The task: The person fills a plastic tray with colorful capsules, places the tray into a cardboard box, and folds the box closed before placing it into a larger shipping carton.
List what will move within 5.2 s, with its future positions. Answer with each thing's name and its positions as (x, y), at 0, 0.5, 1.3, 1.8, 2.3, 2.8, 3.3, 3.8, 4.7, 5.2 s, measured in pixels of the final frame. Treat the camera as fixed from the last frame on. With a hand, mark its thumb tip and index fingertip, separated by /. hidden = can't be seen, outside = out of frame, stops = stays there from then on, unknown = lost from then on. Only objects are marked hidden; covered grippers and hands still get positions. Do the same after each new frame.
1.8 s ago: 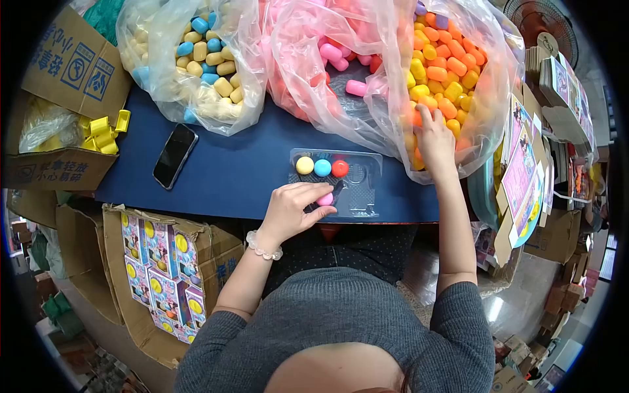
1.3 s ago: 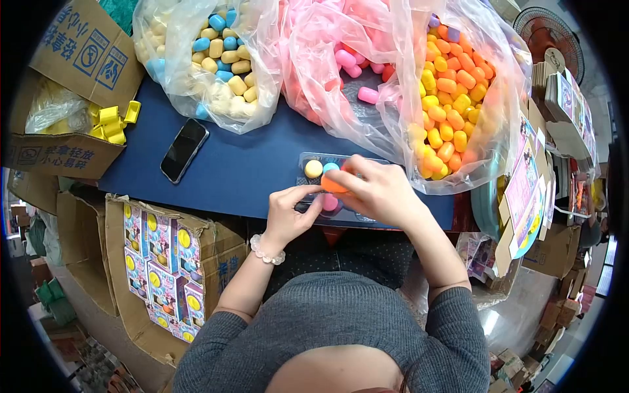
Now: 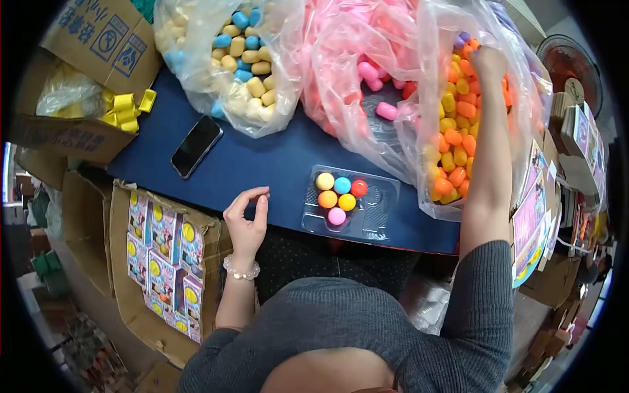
yellow plastic cylinder part: hidden hidden (260, 204) (380, 242) (378, 192) stops
printed toy box: (531, 218) (531, 218) (531, 218) (531, 218) (531, 218) (529, 228) (501, 320) (277, 274) (260, 263) (261, 268)
left hand: (263, 196)/(265, 190) (152, 139)/(148, 133) (265, 233)/(268, 190) (376, 256)/(369, 213) (376, 186)/(381, 163) (523, 221)/(546, 193) (502, 359)/(498, 347) (231, 252)/(187, 223) (230, 251)/(232, 242) (247, 264)/(239, 253)
right hand: (473, 53)/(480, 53) (313, 219)/(305, 207) (314, 248)/(317, 200) (384, 264)/(391, 240) (384, 216)/(393, 194) (507, 303)/(516, 303) (482, 360)/(539, 319) (281, 238)/(280, 235) (261, 240)/(257, 234) (258, 252)/(255, 248)

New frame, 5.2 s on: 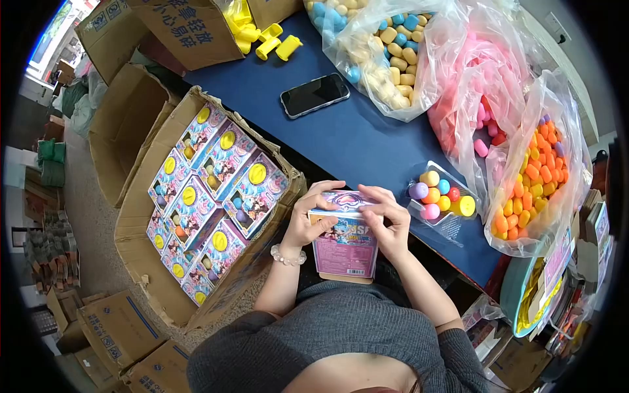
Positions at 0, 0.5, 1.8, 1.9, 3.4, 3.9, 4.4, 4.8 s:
clear plastic tray: (442, 201) (442, 201) (442, 217) (443, 220) hidden hidden hidden hidden
pink capsule: (430, 211) (430, 211) (434, 224) (434, 226) hidden hidden hidden hidden
orange capsule: (431, 195) (431, 195) (435, 207) hidden hidden hidden hidden hidden
yellow capsule: (443, 202) (443, 202) (446, 216) (444, 217) hidden hidden hidden hidden
printed toy box: (345, 236) (317, 176) (427, 184) (432, 196) (458, 210) (451, 205) (440, 211) (445, 203)
yellow plastic knob: hidden hidden hidden hidden hidden hidden (468, 219) (472, 200)
left hand: (341, 225)/(335, 211) (233, 171)/(244, 142) (460, 217)/(459, 179) (467, 229)/(466, 191) (414, 233)/(457, 212) (416, 237)/(460, 212) (418, 234)/(457, 218) (426, 220)/(463, 203)
right hand: (363, 215)/(360, 210) (387, 246)/(397, 198) (444, 244)/(468, 194) (442, 245)/(467, 195) (488, 250)/(486, 245) (535, 320)/(540, 322) (469, 232)/(471, 222) (477, 200)/(476, 195)

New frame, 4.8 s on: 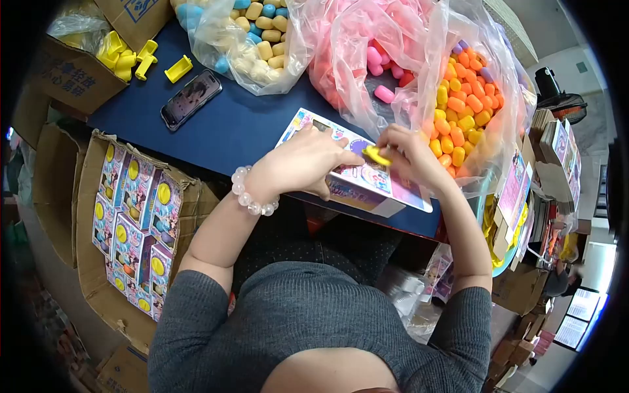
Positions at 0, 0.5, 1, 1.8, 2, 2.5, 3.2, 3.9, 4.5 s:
printed toy box: (344, 167) (347, 168) (330, 180) (344, 183) (344, 192) (363, 177) (368, 189) (222, 261) (99, 278)
yellow plastic knob: (376, 155) (372, 145) (356, 176) (357, 172) (356, 183) hidden hidden (264, 229) (95, 262)
left hand: (322, 193)/(362, 162) (325, 178)/(354, 147) (325, 203)/(343, 179) (332, 217)/(371, 147) (325, 222)/(377, 158) (334, 160)/(341, 130) (352, 226)/(359, 175) (163, 223)/(201, 202) (98, 297)/(99, 293)
right hand: (382, 154)/(381, 148) (371, 141)/(369, 136) (368, 182)/(364, 172) (360, 177)/(368, 163) (371, 188)/(371, 172) (396, 155)/(404, 123) (396, 204)/(375, 184) (308, 288)/(300, 313) (290, 232)/(266, 207)

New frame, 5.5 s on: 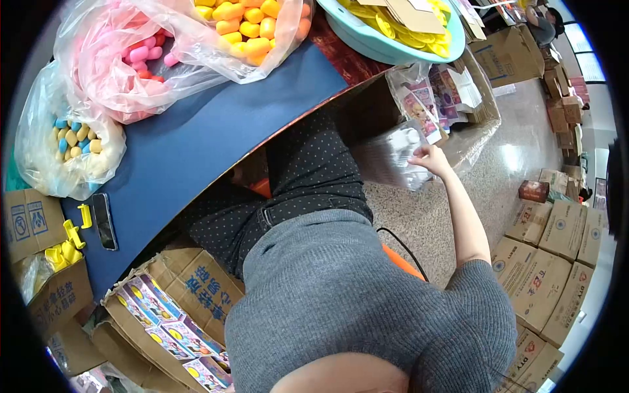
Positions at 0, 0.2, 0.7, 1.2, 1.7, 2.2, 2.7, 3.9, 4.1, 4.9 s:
clear plastic tray: (403, 155) (400, 156) (400, 154) (411, 150) (323, 114) (214, 165) (182, 142) (194, 138) stops
cream capsule: hidden hidden hidden hidden hidden hidden (90, 166) (164, 152) stops
blue capsule: hidden hidden hidden hidden hidden hidden (103, 145) (173, 139) stops
pink capsule: (172, 58) (172, 58) (172, 58) (172, 58) (172, 58) (172, 58) (172, 58) (155, 61) (151, 62) (182, 124)
red capsule: hidden hidden hidden hidden hidden hidden hidden hidden (134, 59) (194, 158)
left hand: (189, 347)/(191, 348) (183, 361)/(184, 364) (186, 379)/(188, 389) (91, 291)/(68, 287) (105, 146)/(99, 138) (95, 149)/(92, 145) (99, 152)/(92, 148) (146, 78)/(145, 73) (132, 69)/(131, 57) (192, 156)/(177, 144)
right hand: (407, 161)/(415, 155) (394, 163)/(400, 158) (396, 160)/(398, 157) (441, 151)/(434, 154) (378, 124)/(373, 117) (249, 203)/(253, 200) (198, 179)/(164, 143) (173, 62)/(171, 58) (153, 69)/(145, 56) outside

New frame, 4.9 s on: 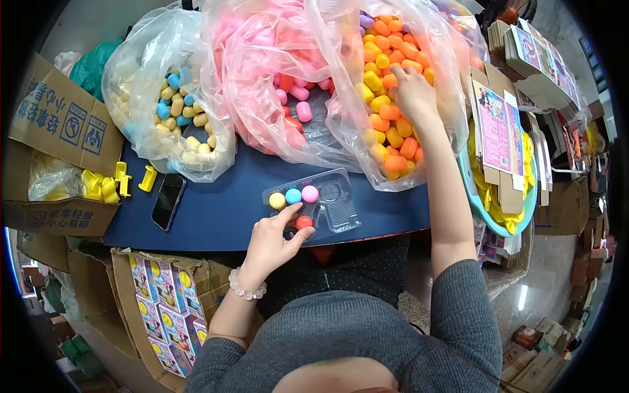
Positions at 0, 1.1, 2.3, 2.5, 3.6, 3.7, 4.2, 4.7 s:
yellow capsule: hidden (252, 219) (276, 219) stops
yellow plastic cylinder part: (147, 178) (147, 178) (147, 178) (147, 178) (336, 185) (328, 186) (315, 187) (319, 188)
printed toy box: (497, 128) (497, 128) (497, 128) (497, 128) (497, 128) (497, 128) (497, 128) (519, 154)
left hand: (312, 229)/(298, 206) (261, 220)/(250, 208) (276, 227)/(266, 210) (239, 218)/(235, 210) (279, 221)/(260, 201) (284, 218)/(266, 197) (506, 127)/(511, 110) (533, 117)/(522, 107)
right hand: (396, 84)/(396, 76) (342, 11)/(348, 0) (304, 218)/(289, 202) (319, 213)/(311, 204) (336, 202)/(334, 174) (332, 202)/(329, 174) (361, 211)/(367, 183) (539, 213)/(575, 207)

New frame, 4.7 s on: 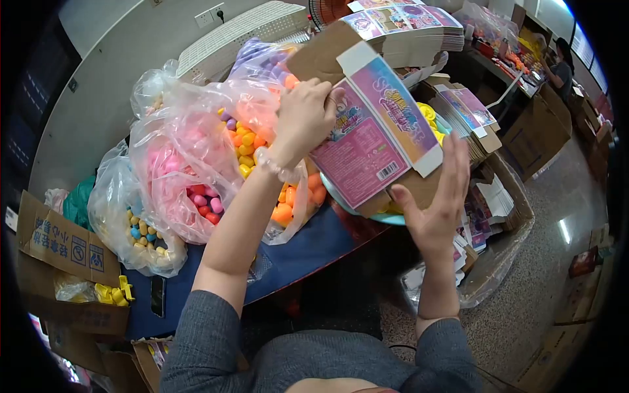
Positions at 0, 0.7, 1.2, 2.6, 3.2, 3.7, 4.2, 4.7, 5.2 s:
clear plastic tray: (255, 267) (255, 267) (255, 267) (255, 267) (248, 270) (255, 273) (277, 274) hidden hidden
cream capsule: (214, 274) (214, 274) (214, 274) (214, 274) (217, 270) (213, 277) (209, 284) (206, 291) hidden
printed toy box: (371, 138) (222, 345) (218, 342) (171, 314) (178, 301) (203, 295) (212, 289) (234, 288) (227, 272)
left hand: (343, 98)/(331, 99) (187, 337)/(193, 332) (187, 338)/(189, 330) (207, 322)/(169, 293) (192, 301)/(187, 284) (224, 291)/(214, 273) (238, 286)/(225, 263) (246, 316)/(236, 282) (231, 307)/(225, 273)
right hand: (393, 184)/(445, 136) (204, 331)/(203, 320) (193, 325)/(189, 317) (198, 320)/(192, 317) (246, 291)/(211, 261) (243, 291)/(219, 252) (251, 259)/(258, 251) (248, 253)/(237, 261) (390, 188)/(389, 190)

